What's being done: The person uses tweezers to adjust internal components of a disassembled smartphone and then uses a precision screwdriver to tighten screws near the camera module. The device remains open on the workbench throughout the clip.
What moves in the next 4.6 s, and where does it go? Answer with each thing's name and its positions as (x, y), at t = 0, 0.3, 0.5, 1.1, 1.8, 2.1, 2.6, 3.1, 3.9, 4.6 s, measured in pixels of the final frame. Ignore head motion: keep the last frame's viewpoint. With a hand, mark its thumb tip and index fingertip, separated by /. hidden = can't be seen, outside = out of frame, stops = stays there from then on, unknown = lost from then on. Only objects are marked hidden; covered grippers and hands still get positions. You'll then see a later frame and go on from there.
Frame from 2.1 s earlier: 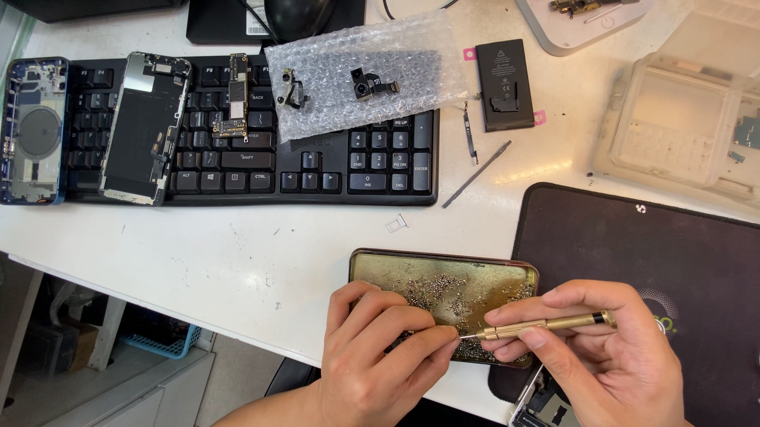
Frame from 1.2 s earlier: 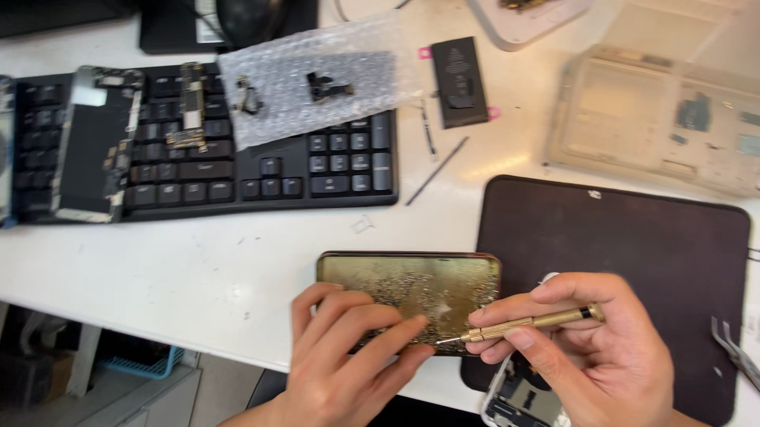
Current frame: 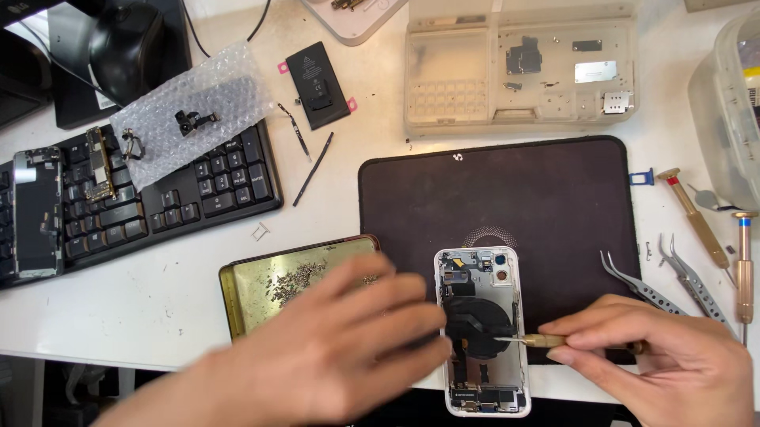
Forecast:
gold precision screwdriver with black band: (572, 343) (540, 334) (533, 332) (519, 325) stops
left hand: (409, 367)/(429, 344) (425, 319)/(444, 310) (425, 323)/(444, 312) (429, 314)/(454, 307) stops
right hand: (568, 354)/(570, 338) (533, 347)/(532, 324) (522, 348)/(522, 322) (509, 342)/(515, 323) (508, 345)/(511, 323) (505, 343)/(510, 323) (501, 342)/(499, 320) stops

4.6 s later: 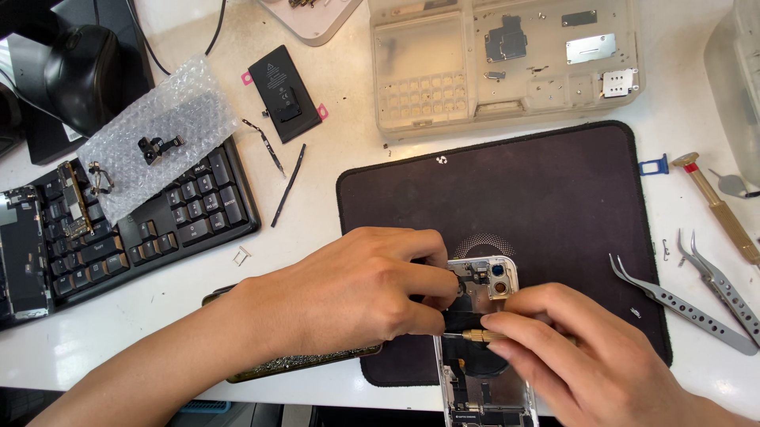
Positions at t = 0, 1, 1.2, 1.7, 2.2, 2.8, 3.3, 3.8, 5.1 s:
gold precision screwdriver with black band: (513, 337) (514, 338) (515, 339) (514, 338) (514, 340) (514, 339) (513, 340) (513, 339) outside
open white smartphone housing: (482, 345) (483, 347) (484, 349) (483, 350) (482, 351) (481, 351) (481, 353) (480, 354) (488, 369)
left hand: (415, 332)/(441, 330) (417, 331)/(442, 329) (418, 332)/(443, 330) (420, 332)/(443, 333) (419, 331)/(441, 331) (416, 331)/(437, 329) (419, 329)/(442, 332) (428, 344)/(450, 313) outside
right hand: (501, 361)/(494, 327) (497, 357)/(492, 324) (499, 362)/(492, 325) (496, 354)/(490, 316) (495, 347)/(493, 314) (495, 344)/(494, 315) (494, 344)/(490, 317) (491, 352)/(491, 325) (478, 424)/(538, 425)

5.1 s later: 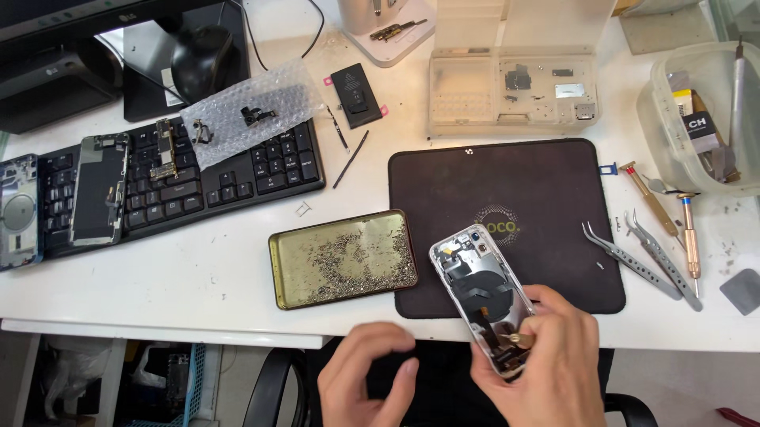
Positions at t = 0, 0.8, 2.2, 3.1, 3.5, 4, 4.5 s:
gold precision screwdriver with black band: (522, 340) (600, 388) hidden (596, 346) (597, 295) (584, 272) (464, 269)
open white smartphone housing: (488, 301) (508, 357) (483, 370) (493, 348) (507, 298) (470, 253) (470, 253)
left hand: (411, 365)/(402, 338) (488, 390)/(464, 277) (454, 401)/(437, 289) (468, 320)/(481, 277) (426, 362)/(424, 317) (326, 290)/(319, 275) (336, 285)/(327, 261)
right hand: (477, 351)/(527, 331) (520, 404)/(574, 379) (559, 401)/(540, 382) (541, 363)/(576, 362) (552, 300)/(580, 312) (552, 281)/(574, 276) (461, 280)/(456, 250)

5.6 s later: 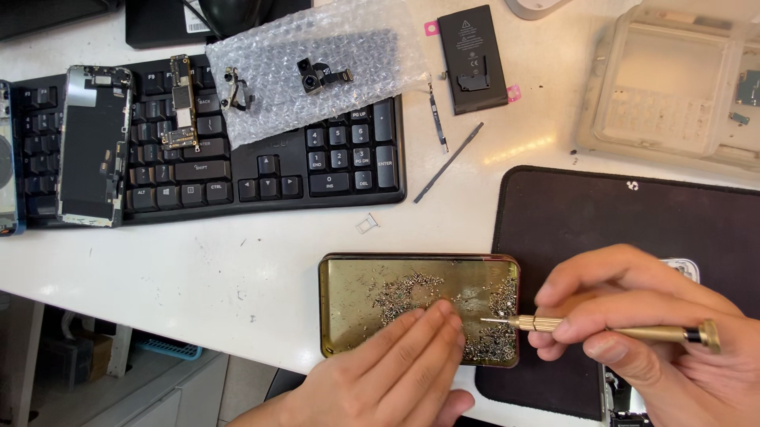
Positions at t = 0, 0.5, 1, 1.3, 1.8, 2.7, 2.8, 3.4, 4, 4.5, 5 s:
gold precision screwdriver with black band: (600, 329) (587, 296) (562, 320) (560, 324) (551, 326) (554, 323) (554, 323) (554, 328) (553, 330) (622, 368) (727, 342)
open white smartphone housing: (653, 350) (653, 350) (653, 350) (653, 350) (653, 350) (653, 350) (653, 350) (653, 350) (653, 350) (653, 350) (675, 350)
left hand: (467, 391)/(450, 333) (464, 384)/(450, 327) (464, 373)/(453, 324) (463, 373)/(454, 329) (460, 370)/(447, 327) (463, 349)/(455, 343) (462, 350)/(455, 344) (458, 352)/(455, 344) (461, 348)/(454, 344) (484, 364)/(476, 344) (617, 396)/(609, 345)
right hand: (589, 326)/(559, 325) (575, 307)/(575, 252) (543, 336)/(563, 255) (540, 342)/(561, 261) (530, 344)/(548, 268) (543, 337)/(558, 258) (543, 338)/(558, 258) (541, 343)/(561, 265) (539, 343)/(556, 288) (619, 370)/(651, 330) (723, 359)/(743, 343)

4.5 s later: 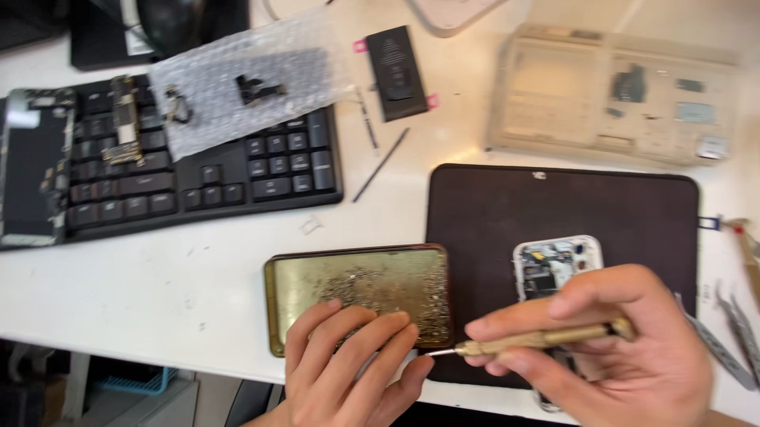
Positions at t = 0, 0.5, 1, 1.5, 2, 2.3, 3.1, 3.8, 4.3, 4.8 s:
gold precision screwdriver with black band: (534, 340) (632, 311) (641, 310) (616, 309) (614, 306) (612, 306) (592, 312) (592, 308) (588, 311) (598, 308)
open white smartphone housing: (566, 323) (582, 322) (575, 330) (571, 331) (575, 327) (572, 327) (567, 325) stops
left hand: (424, 351)/(412, 333) (546, 371)/(534, 324) (541, 371)/(525, 321) (541, 366)/(522, 319) (548, 362)/(526, 330) (544, 360)/(524, 331) (540, 360)/(512, 330) (538, 369)/(509, 331) stops
right hand: (534, 343)/(554, 303) (631, 328)/(643, 311) (629, 323)/(641, 300) (602, 326)/(613, 299) (598, 325)/(608, 297) (594, 323)/(604, 295) (582, 331)/(582, 301) (587, 335)/(582, 307) (581, 333)/(576, 302) (589, 335)/(584, 304)

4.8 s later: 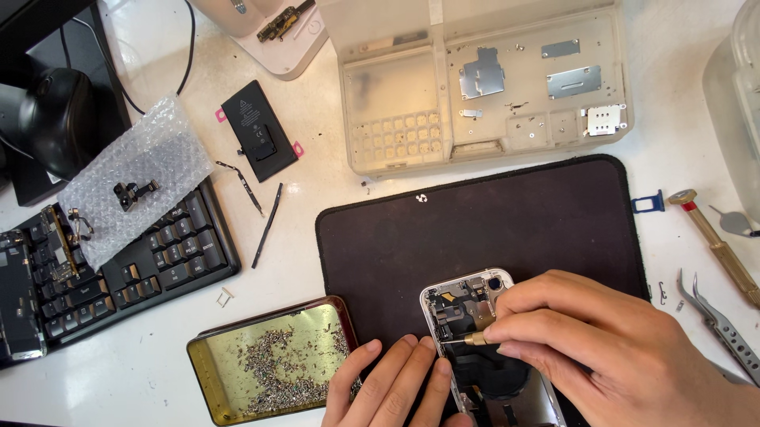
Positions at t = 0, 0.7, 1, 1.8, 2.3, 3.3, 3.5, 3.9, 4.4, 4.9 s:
left hand: (469, 408)/(443, 366) (469, 404)/(450, 350) (457, 422)/(440, 345) (428, 383)/(443, 348) (432, 385)/(442, 353) stops
right hand: (512, 369)/(498, 336) (512, 364)/(501, 328) (509, 369)/(496, 331) (504, 370)/(490, 336) (498, 362)/(490, 330) (496, 362)/(483, 328) (497, 365)/(484, 329) (498, 354)/(485, 321) stops

